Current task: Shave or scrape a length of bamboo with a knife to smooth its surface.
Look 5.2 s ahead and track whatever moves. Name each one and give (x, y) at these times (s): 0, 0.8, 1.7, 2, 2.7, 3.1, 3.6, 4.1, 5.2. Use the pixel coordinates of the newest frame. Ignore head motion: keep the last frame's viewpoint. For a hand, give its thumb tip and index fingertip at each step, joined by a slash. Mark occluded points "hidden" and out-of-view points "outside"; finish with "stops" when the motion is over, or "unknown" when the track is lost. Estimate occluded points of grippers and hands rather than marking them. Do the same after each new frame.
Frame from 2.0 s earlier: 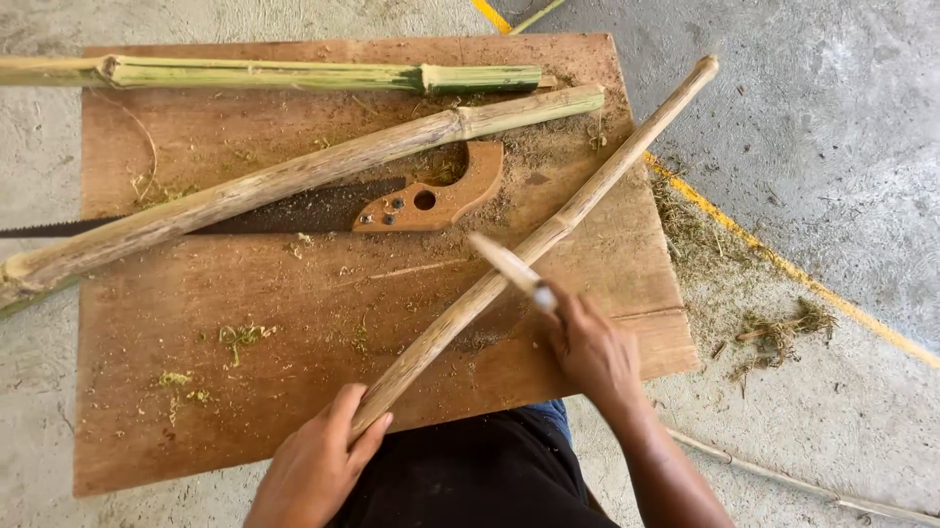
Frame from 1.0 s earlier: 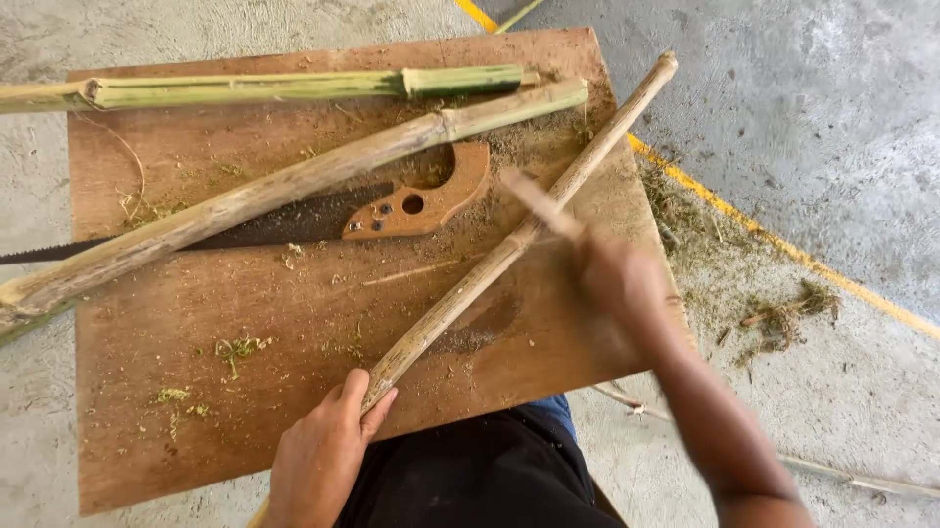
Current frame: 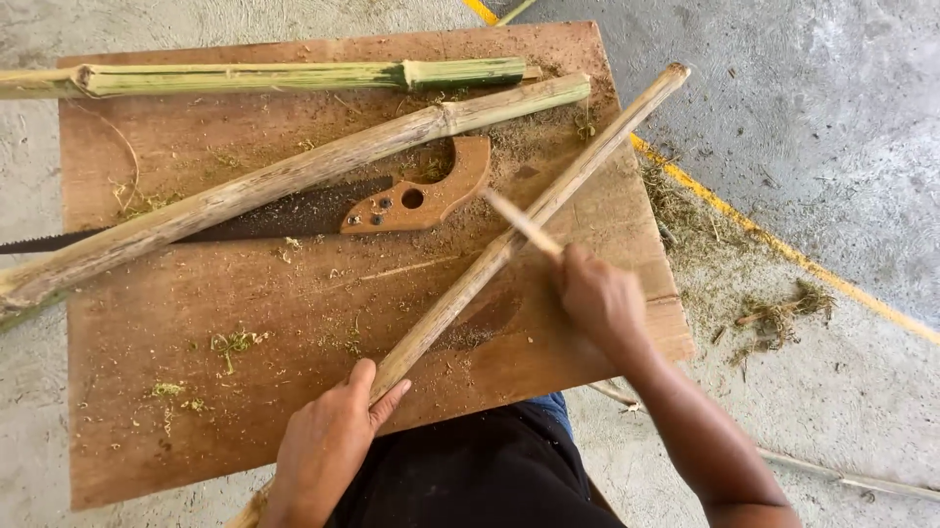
tan scraped bamboo stick: (479, 273) (475, 270) (457, 304) (457, 306) (450, 310) (452, 303) (453, 301) (455, 312) (456, 311)
small pointed knife: (538, 236) (600, 175) (588, 198) (567, 206) (550, 210) (653, 138) (606, 181) (632, 167) (667, 81)
left hand: (401, 388)/(366, 395) (394, 386)/(357, 400) (349, 428)/(331, 400) (345, 436)/(326, 416) (342, 438)/(330, 418) (341, 427)/(321, 408) (351, 429)/(335, 407) (348, 432)/(335, 403) (350, 431)/(336, 413)
right hand: (554, 257)/(576, 275) (619, 183)/(633, 214) (609, 237)/(621, 224) (603, 233)/(613, 218) (660, 171)/(667, 158) (667, 173)/(676, 170) (627, 217)/(636, 189) (660, 199)/(663, 188) (663, 103)/(669, 121)

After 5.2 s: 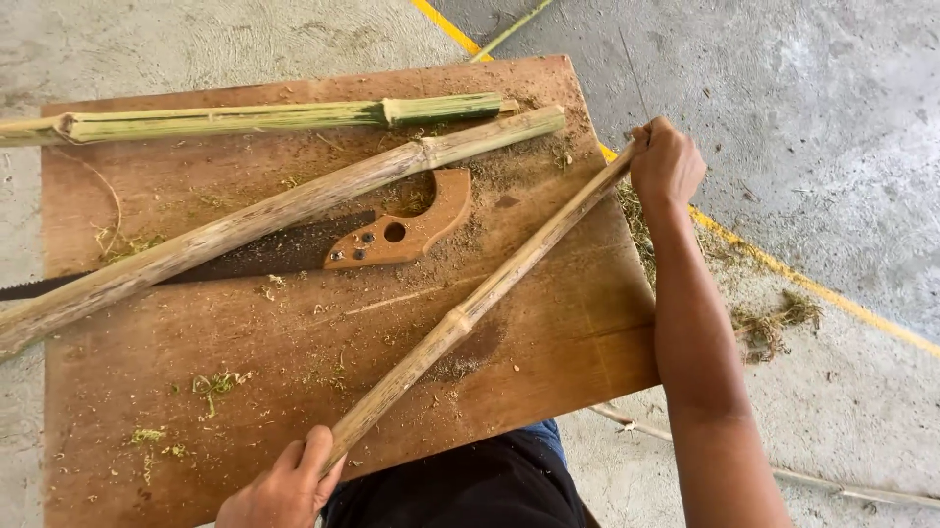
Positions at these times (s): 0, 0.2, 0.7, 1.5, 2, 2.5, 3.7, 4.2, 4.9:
small pointed knife: (643, 106) (639, 110) (670, 124) (513, 276) (543, 254) (606, 200) (505, 290) (560, 258) (499, 313)
left hand: (338, 462)/(324, 444) (334, 465)/(325, 439) (331, 446)/(302, 415) (359, 412)/(322, 421) (355, 413)/(315, 421) (361, 442)/(319, 429) (367, 429)/(341, 422) (361, 433)/(334, 433) (389, 426)/(357, 429)
right hand: (640, 126)/(647, 143) (645, 127)/(653, 145) (665, 134)/(681, 134) (541, 290)/(554, 299) (564, 273)/(584, 292) (616, 220)/(635, 245) (546, 306)/(556, 313) (571, 264)/(582, 265) (518, 343)/(526, 321)

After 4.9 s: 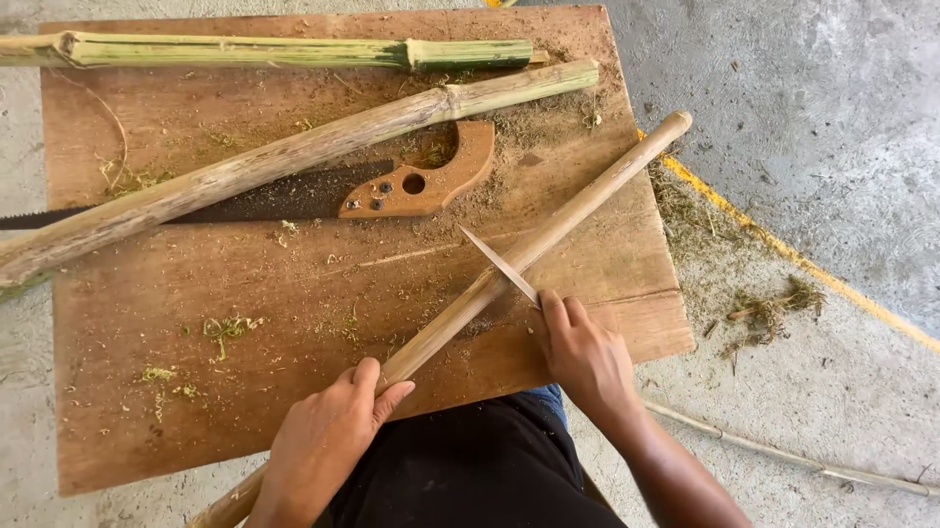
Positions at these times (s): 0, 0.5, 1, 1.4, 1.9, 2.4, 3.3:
tan scraped bamboo stick: (467, 305) (475, 299) (470, 290) (471, 289) (476, 283) (473, 289) (467, 289)
small pointed knife: (519, 282) (541, 252) (621, 183) (648, 138) (652, 134) (525, 246) (652, 146)
left hand: (404, 391)/(371, 394) (408, 385)/(368, 392) (408, 371)/(369, 382) (405, 374)/(368, 378) (367, 411)/(333, 405) (369, 425)/(340, 425) (368, 424)/(338, 423)
right hand: (538, 313)/(546, 291) (576, 282)/(590, 277) (645, 203)/(650, 215) (661, 161)/(673, 166) (668, 172)/(672, 179) (566, 272)/(575, 268) (664, 176)/(670, 187)

